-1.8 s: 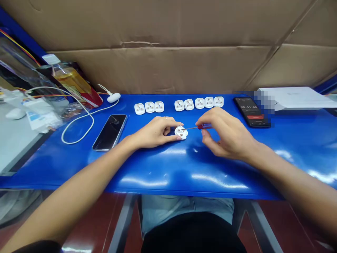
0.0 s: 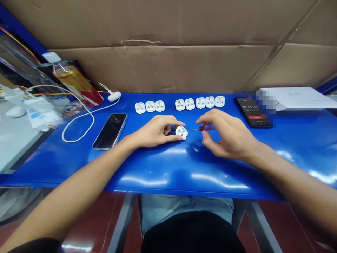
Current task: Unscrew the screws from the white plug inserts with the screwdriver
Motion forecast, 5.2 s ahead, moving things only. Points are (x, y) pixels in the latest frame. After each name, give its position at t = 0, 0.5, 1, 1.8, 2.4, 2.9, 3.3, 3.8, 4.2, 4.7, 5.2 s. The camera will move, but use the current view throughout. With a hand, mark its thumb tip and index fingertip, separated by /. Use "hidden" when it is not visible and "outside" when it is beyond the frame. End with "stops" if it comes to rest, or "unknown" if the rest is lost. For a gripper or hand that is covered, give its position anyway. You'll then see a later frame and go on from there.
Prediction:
left hand: (184, 139)/(186, 128) (183, 139)/(187, 126) (182, 129)/(184, 122) (173, 117)/(174, 113) (183, 140)/(185, 127) stops
right hand: (204, 132)/(196, 126) (207, 128)/(198, 123) (209, 127)/(201, 121) (206, 129)/(201, 118) (201, 131)/(199, 128) (199, 134)/(190, 126) (201, 132)/(194, 125) (204, 132)/(195, 126) (206, 133)/(197, 127) (202, 133)/(196, 125) (199, 136)/(197, 130)

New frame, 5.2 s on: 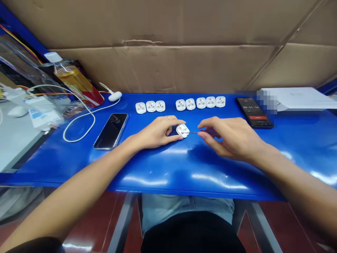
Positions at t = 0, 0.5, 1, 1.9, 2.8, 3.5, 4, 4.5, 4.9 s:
red-handled screwdriver: (200, 132) (201, 131) (202, 131) (206, 127) (212, 132) (214, 133) (213, 133) (210, 128) (204, 131)
white plug insert: (183, 131) (182, 130) (183, 131) (183, 131) (183, 131) (170, 104) stops
white plug insert: (181, 105) (181, 105) (181, 105) (181, 105) (181, 105) (181, 105) (182, 104) (185, 128) (183, 134)
left hand: (185, 138)/(187, 125) (185, 138)/(188, 126) (185, 138)/(187, 126) (185, 133)/(187, 124) (183, 124)/(180, 126) (172, 100)/(170, 101) (180, 102)/(179, 100) (184, 124)/(178, 125) (185, 142)/(187, 124)
right hand: (200, 136)/(198, 130) (202, 132)/(198, 125) (204, 133)/(197, 129) (207, 132)/(203, 127) (212, 126)/(209, 120) (212, 129)/(207, 123) (211, 127)/(207, 122) (207, 123)/(207, 121) (202, 129)/(204, 128)

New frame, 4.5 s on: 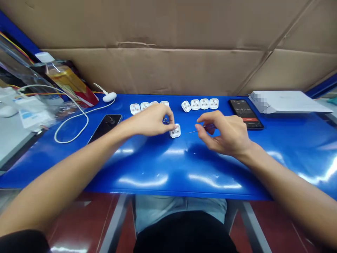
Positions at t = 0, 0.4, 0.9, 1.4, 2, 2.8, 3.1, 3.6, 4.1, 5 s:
red-handled screwdriver: (200, 131) (195, 133) (192, 133) (191, 134) (191, 133) (194, 131) stops
white plug insert: (175, 131) (173, 137) stops
left hand: (176, 126)/(171, 127) (177, 143)/(180, 126) (177, 144)/(181, 133) (178, 145)/(179, 135) (177, 142)/(179, 131) stops
right hand: (198, 126)/(197, 123) (193, 131)/(195, 131) (191, 131)/(195, 131) (193, 138)/(193, 139) (191, 137)/(189, 131) (196, 134)/(192, 129) (198, 134)/(188, 125) (198, 132)/(190, 127) stops

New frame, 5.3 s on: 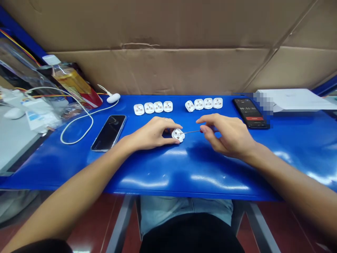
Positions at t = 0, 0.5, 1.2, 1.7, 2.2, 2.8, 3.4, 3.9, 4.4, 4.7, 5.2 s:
red-handled screwdriver: (201, 131) (200, 130) (202, 127) (202, 124) (199, 130) (196, 131) (198, 133) (198, 132) (196, 131) (198, 130) (201, 131)
left hand: (181, 142)/(185, 131) (181, 142)/(185, 131) (181, 131)/(184, 128) (173, 123)/(178, 120) (177, 138)/(179, 126) (178, 142)/(182, 132) (180, 143)/(180, 133) stops
right hand: (203, 128)/(197, 124) (203, 132)/(198, 129) (205, 131)/(201, 130) (205, 128)/(204, 124) (198, 131)/(200, 131) (196, 133)/(197, 132) (196, 131)/(200, 131) (197, 139)/(192, 131) (197, 135)/(195, 129) (200, 134)/(194, 131) (202, 128)/(198, 124)

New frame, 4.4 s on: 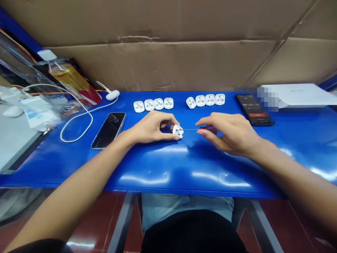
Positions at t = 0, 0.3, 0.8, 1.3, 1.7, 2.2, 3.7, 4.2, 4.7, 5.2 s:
red-handled screwdriver: (199, 129) (200, 127) (203, 128) (203, 129) (203, 127) (201, 128) (203, 127) (204, 126) (203, 125) (206, 121)
left hand: (180, 140)/(180, 130) (181, 139)/(180, 130) (182, 141)/(182, 130) (183, 141)/(182, 131) (183, 142)/(182, 131) (183, 142)/(182, 132) (183, 141)/(182, 131) (182, 139)/(184, 123) (181, 131)/(182, 121) (174, 120)/(176, 118)
right hand: (199, 132)/(197, 126) (202, 131)/(196, 128) (204, 125)/(201, 121) (206, 128)/(199, 122) (207, 126)/(199, 121) (202, 131)/(198, 122) (204, 131)/(199, 125) (205, 126)/(202, 123) (204, 126)/(200, 119) (207, 124)/(203, 117)

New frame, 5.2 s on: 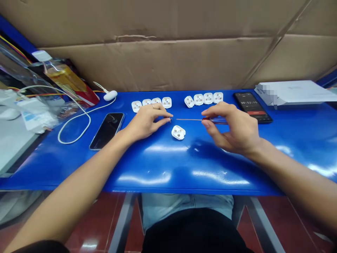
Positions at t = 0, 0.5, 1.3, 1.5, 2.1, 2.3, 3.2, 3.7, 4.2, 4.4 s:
red-handled screwdriver: (203, 120) (206, 126) (199, 132) (200, 132) (197, 129) stops
left hand: (172, 120)/(174, 118) (172, 116)/(176, 107) (179, 140)/(181, 127) (179, 140)/(181, 127) (180, 138)/(179, 128) (178, 136)/(178, 126) (180, 139)/(180, 128) stops
right hand: (204, 123)/(200, 117) (205, 123)/(202, 118) (199, 131)/(195, 128) (201, 130)/(194, 127) (199, 133)/(189, 128) (197, 134)/(192, 127) (202, 128)/(196, 125) (204, 128)/(197, 122) (200, 130)/(198, 124) (202, 131)/(196, 126)

